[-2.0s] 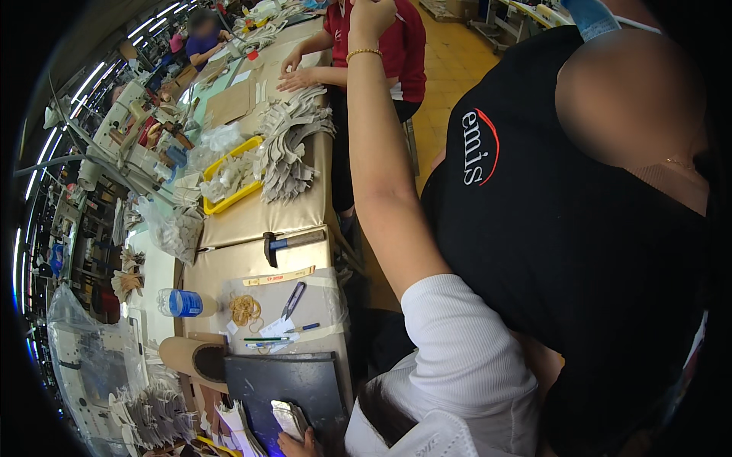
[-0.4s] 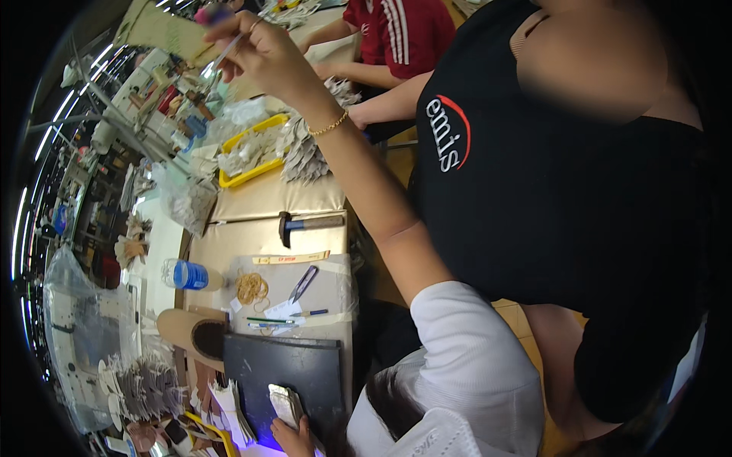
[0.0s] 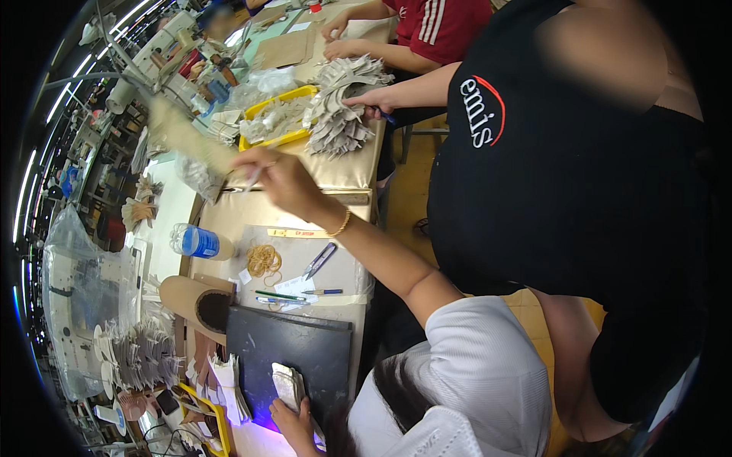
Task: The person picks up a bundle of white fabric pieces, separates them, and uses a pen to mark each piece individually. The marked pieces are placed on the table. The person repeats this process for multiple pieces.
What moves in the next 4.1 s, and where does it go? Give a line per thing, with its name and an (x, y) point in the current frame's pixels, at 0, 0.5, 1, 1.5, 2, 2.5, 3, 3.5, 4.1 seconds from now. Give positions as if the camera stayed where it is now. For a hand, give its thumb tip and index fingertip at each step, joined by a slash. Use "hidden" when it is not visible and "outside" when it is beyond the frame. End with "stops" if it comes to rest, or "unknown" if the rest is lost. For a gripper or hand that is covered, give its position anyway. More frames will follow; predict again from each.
yellow cardboard template: (189, 139) (325, 126) (336, 128) (333, 133) (340, 114) (300, 14) (286, 142) (452, 64) (282, 414)
thin translucent pen: (254, 177) (342, 155) (350, 162) (348, 167) (352, 158) (320, 82) (317, 198) (444, 113) (280, 357)
left hand: (306, 401)/(283, 403) (309, 399)/(281, 401) (306, 400)/(279, 401) (308, 401)/(282, 402) (310, 399)/(281, 399) (315, 395)/(280, 395) (313, 397)/(278, 397) (313, 398)/(277, 394) (272, 455)/outside
right hand: (247, 168)/(235, 162) (330, 150)/(327, 146) (334, 158)/(335, 154) (336, 161)/(336, 158) (335, 149)/(332, 143) (300, 73)/(296, 65) (299, 192)/(295, 180) (426, 98)/(426, 90) (287, 367)/(281, 371)

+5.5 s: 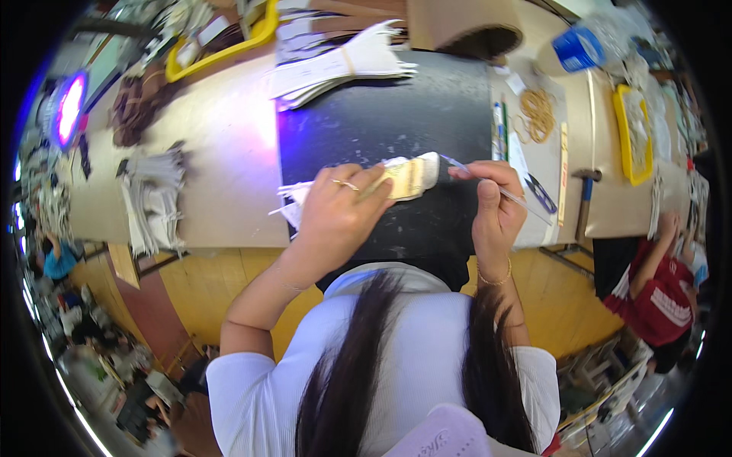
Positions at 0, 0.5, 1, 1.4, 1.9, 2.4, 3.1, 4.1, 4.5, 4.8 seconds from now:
yellow cardboard template: (368, 185) (360, 190) (367, 179) (367, 180) (374, 186) (369, 183) (374, 189) (351, 181) (316, 170) (357, 181)
thin translucent pen: (486, 182) (302, 105) (285, 125) (278, 113) (521, 176) (508, 189) (457, 198) (453, 219) (447, 216) (458, 219)
white fabric piece: (366, 187) (366, 187) (366, 187) (366, 187) (366, 187) (366, 187) (366, 187) (353, 185) (318, 170) (358, 185)
left hand: (383, 204)/(385, 184) (396, 210)/(394, 180) (413, 207)/(404, 177) (409, 207)/(401, 181) (386, 201)/(390, 182) (376, 201)/(378, 182) (384, 201)/(389, 184) (363, 189)/(359, 161) (338, 183)/(328, 146) (382, 202)/(378, 163)
right hand: (477, 174)/(464, 168) (280, 132)/(292, 127) (277, 145)/(288, 137) (259, 128)/(272, 126) (497, 159)/(482, 157) (480, 171)/(464, 172) (425, 179)/(429, 179) (429, 199)/(429, 181) (424, 203)/(424, 185) (439, 207)/(437, 184)

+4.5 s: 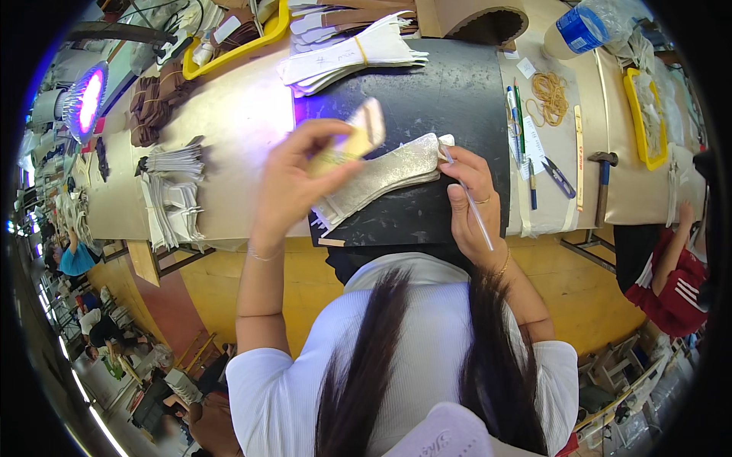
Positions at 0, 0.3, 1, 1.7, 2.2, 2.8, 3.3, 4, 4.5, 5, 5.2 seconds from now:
yellow cardboard template: (335, 154) (376, 166) (300, 125) (285, 143) (392, 167) (392, 166) (394, 167) (394, 164) (304, 123) (356, 164) (381, 170)
thin translucent pen: (467, 197) (477, 199) (468, 196) (496, 189) (488, 188) (489, 186) (478, 188) (489, 193) (486, 192) (487, 187) (487, 183)
white fabric piece: (337, 154) (378, 169) (301, 129) (327, 126) (327, 126) (327, 126) (327, 126) (327, 126) (327, 126) hidden hidden
white fabric piece: hidden hidden (385, 174) (385, 174) (385, 174) (385, 174) (385, 174) (393, 167) (305, 125) (325, 127) (325, 127)
left hand: (357, 167)/(346, 131) (402, 186)/(396, 147) (318, 137)/(301, 109) (314, 152)/(297, 118) (410, 186)/(409, 162) (407, 182)/(411, 161) (409, 181)/(414, 164) (403, 177)/(405, 156) (318, 134)/(315, 114) (363, 175)/(360, 157) (394, 188)/(394, 171)
right hand: (443, 184)/(443, 166) (458, 187)/(455, 164) (449, 187)/(440, 165) (483, 180)/(472, 158) (473, 176)/(462, 157) (474, 175)/(464, 155) (455, 172)/(453, 161) (462, 176)/(458, 163) (461, 173)/(455, 158) (469, 171)/(457, 158) (467, 168)/(456, 155)

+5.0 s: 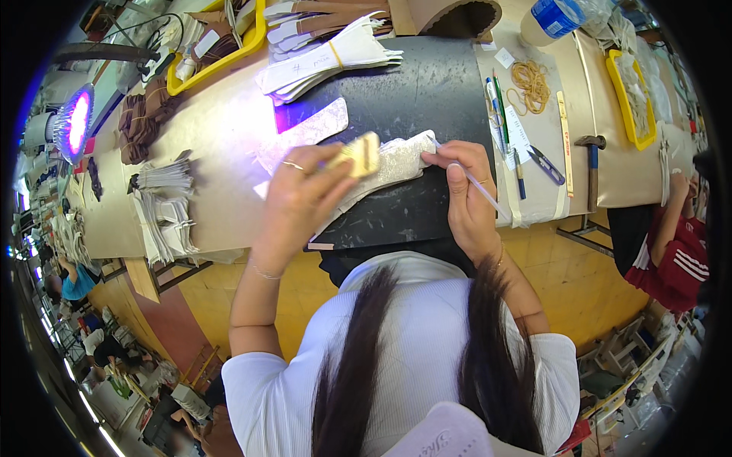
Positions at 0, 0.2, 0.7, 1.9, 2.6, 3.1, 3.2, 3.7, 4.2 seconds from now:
yellow cardboard template: (337, 167) (363, 171) (372, 170) (364, 164) (304, 128) (370, 168) stops
thin translucent pen: (470, 179) (470, 176) (472, 172) (474, 182) (463, 179) (466, 174) (466, 175) (460, 178) (446, 197)
white fabric piece: (373, 173) (373, 173) (373, 173) (366, 167) (306, 130) stops
left hand: (346, 178)/(341, 160) (377, 188)/(376, 171) (388, 186)/(388, 169) (375, 176)/(368, 156) (320, 134)/(314, 121) (386, 186)/(386, 170) stops
right hand: (449, 165)/(437, 153) (448, 162)/(436, 151) (455, 158)/(441, 147) (443, 165)/(439, 155) (437, 165)/(434, 154) (444, 160)/(434, 150) (444, 160)/(435, 149) (434, 163)/(429, 156) (418, 188)/(417, 181)

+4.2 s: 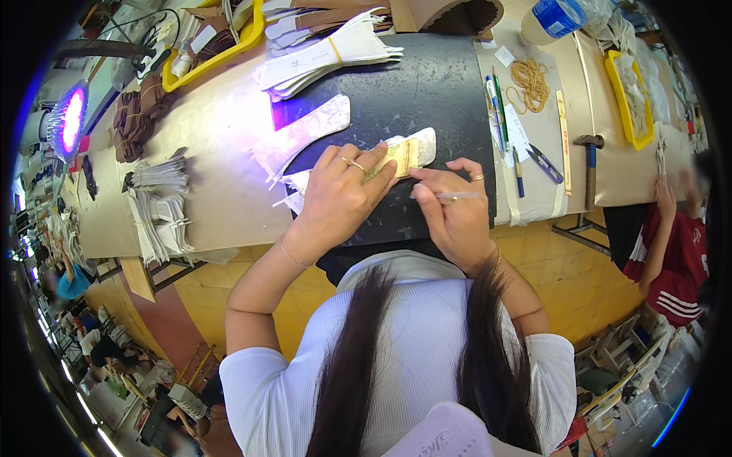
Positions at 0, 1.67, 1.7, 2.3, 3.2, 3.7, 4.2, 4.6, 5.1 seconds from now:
yellow cardboard template: (371, 167) (361, 175) (363, 174) (366, 170) (323, 155) (324, 134) (373, 165) (368, 166) (374, 165)
thin translucent pen: (446, 195) (464, 183) (464, 183) (458, 186) (451, 188) (464, 184) (465, 180) (442, 187) (458, 187)
white fabric piece: hidden (365, 177) (365, 177) (365, 177) (326, 157) (307, 130) stops
left hand: (386, 183)/(389, 165) (378, 193)/(375, 176) (379, 192)/(376, 176) (381, 185)/(381, 170) (333, 170)/(329, 147) (341, 154)/(337, 138) (390, 183)/(390, 168) (386, 183)/(389, 167) (383, 183)/(386, 164)
right hand: (418, 186)/(417, 179) (446, 166)/(435, 155) (446, 167)/(436, 155) (432, 171)/(427, 159) (429, 171)/(426, 161) (445, 165)/(437, 155) (447, 161)/(437, 152) (420, 170)/(418, 163) (440, 165)/(436, 158)

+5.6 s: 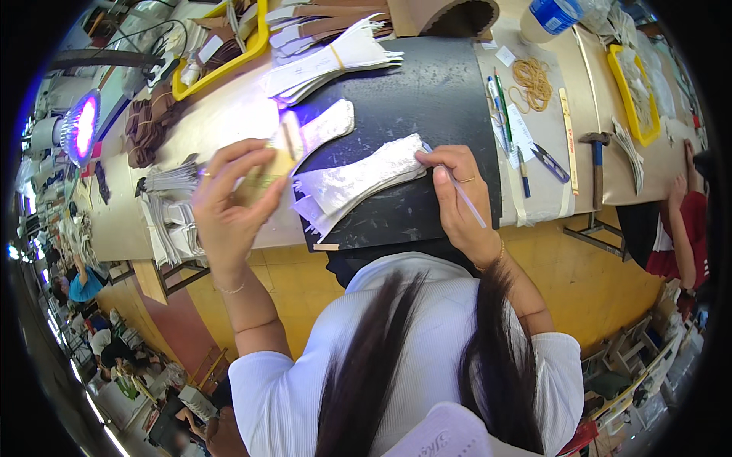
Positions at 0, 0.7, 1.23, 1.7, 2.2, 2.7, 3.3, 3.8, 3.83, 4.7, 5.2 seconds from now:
yellow cardboard template: (261, 174) (353, 156) (378, 162) (380, 165) (380, 168) (354, 165) (299, 133) (348, 177) (351, 176) (360, 175) (361, 176)
thin translucent pen: (454, 185) (470, 176) (470, 171) (449, 177) (476, 190) (445, 180) (427, 188) (447, 179) (448, 179) (419, 195) (442, 199)
white fabric piece: (263, 174) (307, 134) (307, 134) (307, 134) (307, 134) (307, 134) hidden hidden hidden hidden hidden
white fabric piece: (360, 179) (360, 179) (360, 179) (360, 179) (373, 172) (354, 168) (303, 134) stops
left hand: (282, 175)/(270, 151) (361, 168)/(358, 151) (395, 179)/(395, 161) (398, 177)/(397, 161) (392, 180)/(389, 160) (367, 177)/(360, 149) (310, 139)/(302, 123) (369, 191)/(363, 175) (371, 191)/(365, 175) (379, 188)/(377, 173) (380, 188)/(375, 172)
right hand: (434, 169)/(429, 159) (453, 158)/(444, 150) (454, 156)/(441, 144) (426, 162)/(424, 156) (451, 170)/(442, 170) (419, 175)/(415, 162) (406, 186)/(400, 176) (427, 173)/(421, 161) (427, 174)/(420, 161) (397, 176)/(398, 170) (420, 179)/(413, 173)

